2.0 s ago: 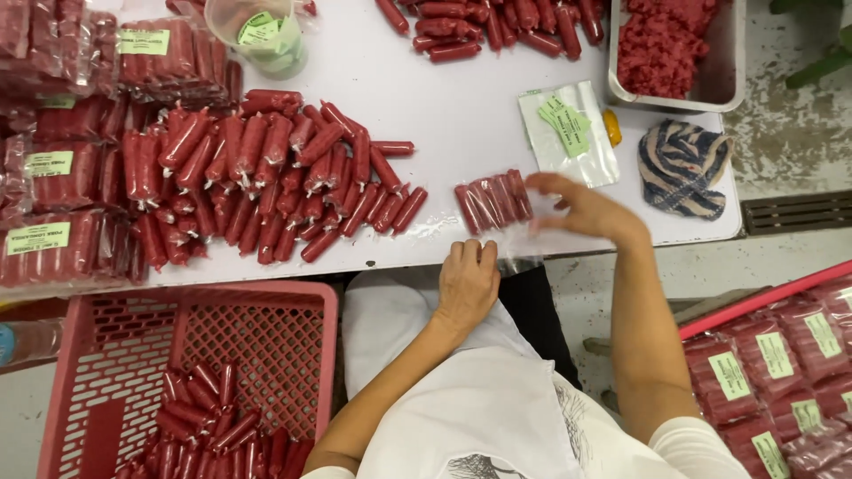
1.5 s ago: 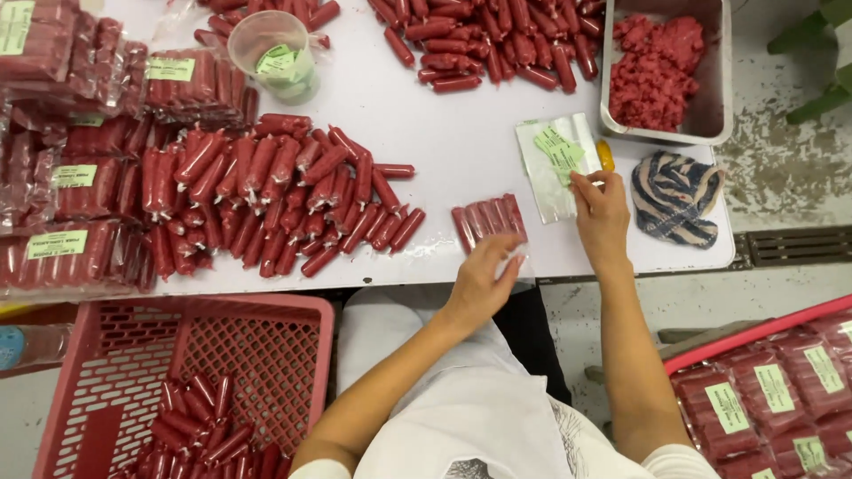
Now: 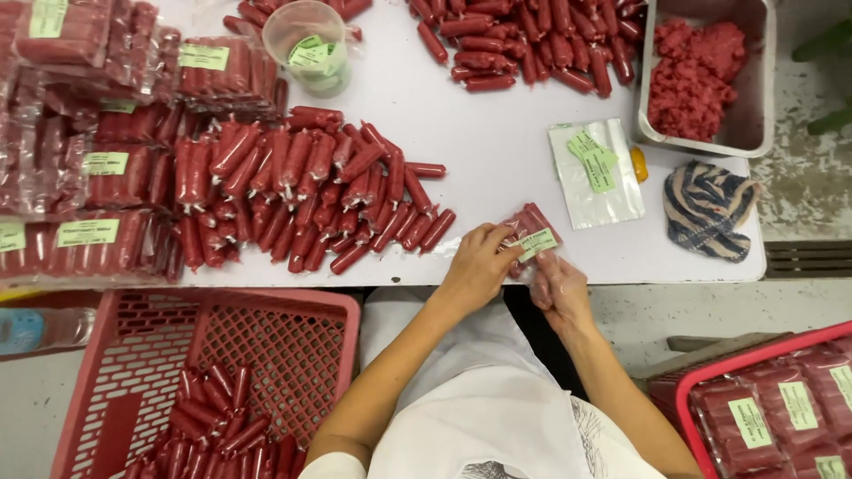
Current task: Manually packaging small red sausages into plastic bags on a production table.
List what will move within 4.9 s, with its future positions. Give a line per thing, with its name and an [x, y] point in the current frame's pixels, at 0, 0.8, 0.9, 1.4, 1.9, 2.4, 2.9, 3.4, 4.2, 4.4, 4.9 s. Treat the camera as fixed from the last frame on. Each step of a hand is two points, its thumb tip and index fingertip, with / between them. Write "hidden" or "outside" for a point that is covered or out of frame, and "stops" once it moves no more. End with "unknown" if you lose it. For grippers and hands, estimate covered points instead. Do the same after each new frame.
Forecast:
clear bag of red sausages: [527, 237] [539, 264] [538, 255] [510, 271] [503, 251] [526, 225] [511, 196] [500, 153] stops
green paper label: [535, 243] [531, 260] [528, 249] [524, 238] [521, 227] [517, 216] [509, 188] [501, 141] stops
clear plastic bag: hidden hidden hidden hidden hidden hidden hidden [616, 170] [509, 281] [451, 320] [426, 349]
left hand: [513, 258]/[519, 247] [572, 221]/[572, 217] [545, 203]/[545, 197] [507, 294]/[504, 294] [498, 247]/[489, 232] [507, 221]/[498, 185] [532, 216]/[538, 198] [587, 245]/[618, 203] [502, 270]/[488, 269] [435, 319]/[426, 311] [406, 367]/[406, 361]
right hand: [541, 248]/[542, 263] [584, 284]/[584, 269] [570, 262]/[592, 229] [540, 287]/[536, 281] [513, 267]/[507, 256] [534, 228]/[562, 192] [613, 229]/[611, 221] [634, 223]/[624, 221] [515, 265]/[517, 261] [473, 226]/[474, 223] [413, 194]/[403, 182]

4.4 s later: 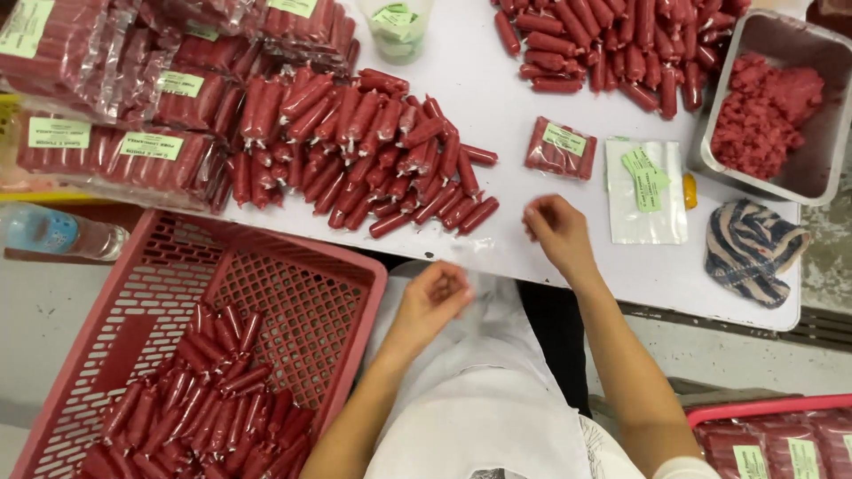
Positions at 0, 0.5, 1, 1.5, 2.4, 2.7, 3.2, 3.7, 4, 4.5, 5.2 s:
clear plastic bag: [490, 295] [459, 319] [461, 322] [459, 319] [477, 315] [458, 312] [557, 240] [566, 214] [540, 206] [550, 226] [555, 244]
bunch of small red sausages: hidden [459, 152] [486, 141] [456, 160] [500, 238] [477, 229] [604, 255] [619, 269] [597, 261] [571, 234] [558, 244]
left hand: [474, 292]/[466, 282] [435, 333]/[436, 327] [436, 332]/[436, 328] [434, 332]/[435, 327] [451, 320]/[454, 314] [430, 303]/[436, 301] [550, 275]/[551, 278] [583, 248]/[586, 248] [579, 247]/[580, 246] [592, 264]/[594, 264] [537, 246]/[537, 235]
right hand: [527, 210]/[527, 208] [473, 168]/[466, 154] [493, 135]/[497, 113] [459, 176]/[459, 137] [501, 201]/[503, 204] [465, 205]/[483, 204] [629, 250]/[623, 237] [604, 289]/[626, 278] [577, 273]/[595, 252] [561, 257]/[565, 238] [568, 258]/[579, 236]

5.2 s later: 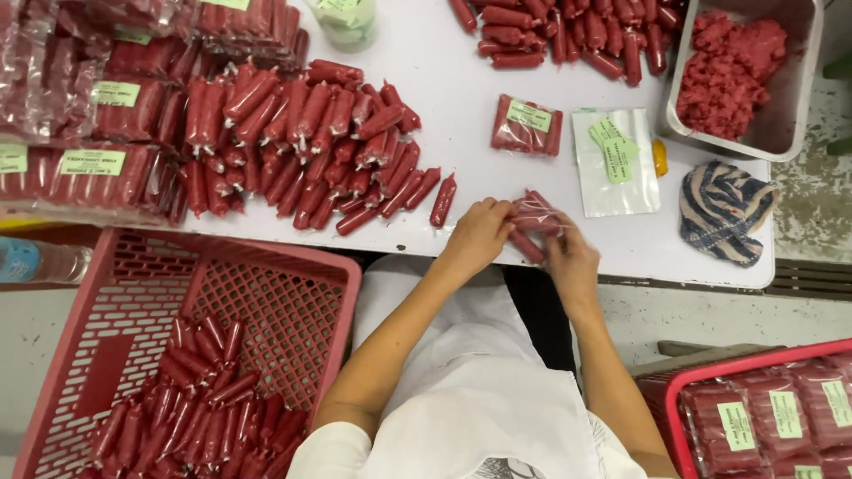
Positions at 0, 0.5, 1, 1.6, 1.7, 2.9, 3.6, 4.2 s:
clear plastic bag: [530, 225] [529, 228] [544, 227] [530, 226] [530, 226] [506, 212] [499, 213] [511, 214]
bunch of small red sausages: [531, 225] [523, 227] [538, 220] [531, 223] [529, 222] [508, 210] [500, 208] [520, 208]
small red sausage: [443, 200] [442, 189] [606, 255] [555, 246] [551, 242] hidden hidden hidden
left hand: [512, 228]/[512, 217] [447, 210]/[446, 179] [625, 266]/[611, 239] [519, 220]/[510, 210] [518, 223]/[509, 208] [535, 241]/[546, 228] [507, 276]/[509, 250] [547, 267]/[549, 257]
right hand: [544, 237]/[553, 214] [548, 245]/[539, 229] [620, 273]/[632, 249] [554, 253]/[553, 238] [549, 252]/[548, 236] [529, 234]/[536, 208] [510, 261]/[517, 207] [627, 173]/[634, 173]

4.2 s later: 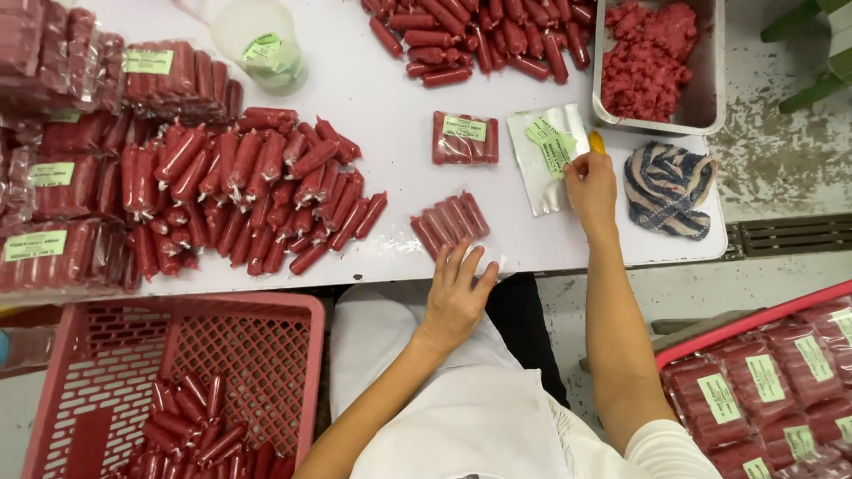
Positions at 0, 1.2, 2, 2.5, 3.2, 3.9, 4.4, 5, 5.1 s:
clear plastic bag: [451, 228] [454, 230] [466, 233] [478, 252] [456, 259] [454, 222] [467, 133] stops
bunch of small red sausages: [449, 224] [445, 225] [461, 229] [474, 257] [451, 257] [453, 221] [468, 134] stops
green paper label: [558, 154] [494, 262] [469, 229] [472, 255] hidden hidden [466, 124] stops
left hand: [494, 274]/[495, 264] [476, 284]/[476, 283] [462, 240]/[455, 239] [488, 202]/[487, 198] [450, 274]/[445, 271] [427, 241]/[417, 214] [447, 120]/[434, 107] [567, 220]/[586, 186] [568, 216]/[583, 186]
right hand: [567, 167]/[574, 166] [490, 281]/[489, 285] [491, 288]/[485, 254] [515, 250]/[520, 236] [484, 266]/[485, 257] [467, 231]/[472, 193] [510, 146]/[509, 127] [595, 201]/[593, 204] [617, 204]/[611, 204]

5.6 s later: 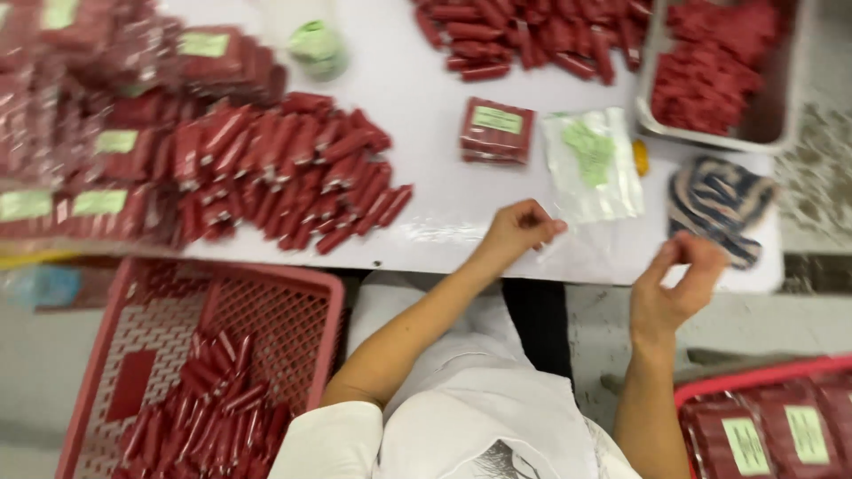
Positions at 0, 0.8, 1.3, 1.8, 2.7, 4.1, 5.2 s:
clear plastic bag: [606, 239] [401, 353] [381, 330] [381, 325] [388, 314] [346, 332] [411, 242]
bunch of small red sausages: hidden hidden hidden hidden hidden [342, 152] [465, 251]
left hand: [562, 225]/[549, 228] [366, 341]/[375, 340] [345, 324]/[359, 319] [349, 319]/[363, 313] [369, 303]/[369, 297] [328, 316]/[329, 306] [444, 223]/[448, 220]
right hand: [665, 247]/[669, 239] [349, 161]/[317, 134] [360, 170]/[343, 156] [332, 141]/[313, 149] [315, 155]/[298, 148] [339, 169]/[340, 147] [471, 265]/[468, 238]

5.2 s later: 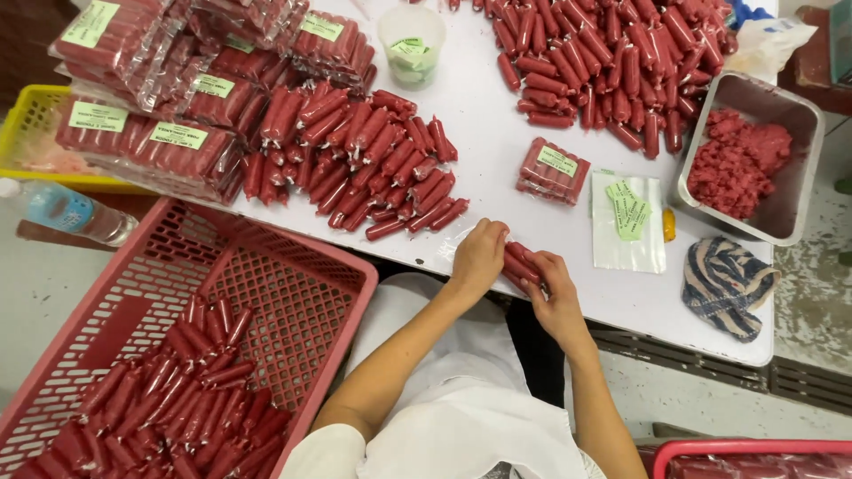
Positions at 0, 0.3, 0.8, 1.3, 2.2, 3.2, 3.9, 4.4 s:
clear plastic bag: [466, 247] [473, 245] [495, 250] [515, 264] [533, 256] [518, 258] [514, 239] [506, 243]
bunch of small red sausages: [522, 265] [536, 256] [511, 256] [510, 262] [520, 252] [512, 256] [513, 235] [504, 238]
left hand: [503, 236]/[506, 235] [520, 257]/[526, 249] [553, 269]/[557, 269] [492, 259]/[500, 239] [520, 239]/[518, 228] [502, 259]/[492, 251] [536, 272]/[540, 268] [511, 294]/[511, 285]
right hand: [524, 279]/[528, 254] [529, 265]/[546, 250] [540, 290]/[534, 278] [522, 283]/[531, 250] [582, 280]/[586, 271] [543, 272]/[544, 265] [532, 261]/[539, 239] [509, 272]/[521, 237]

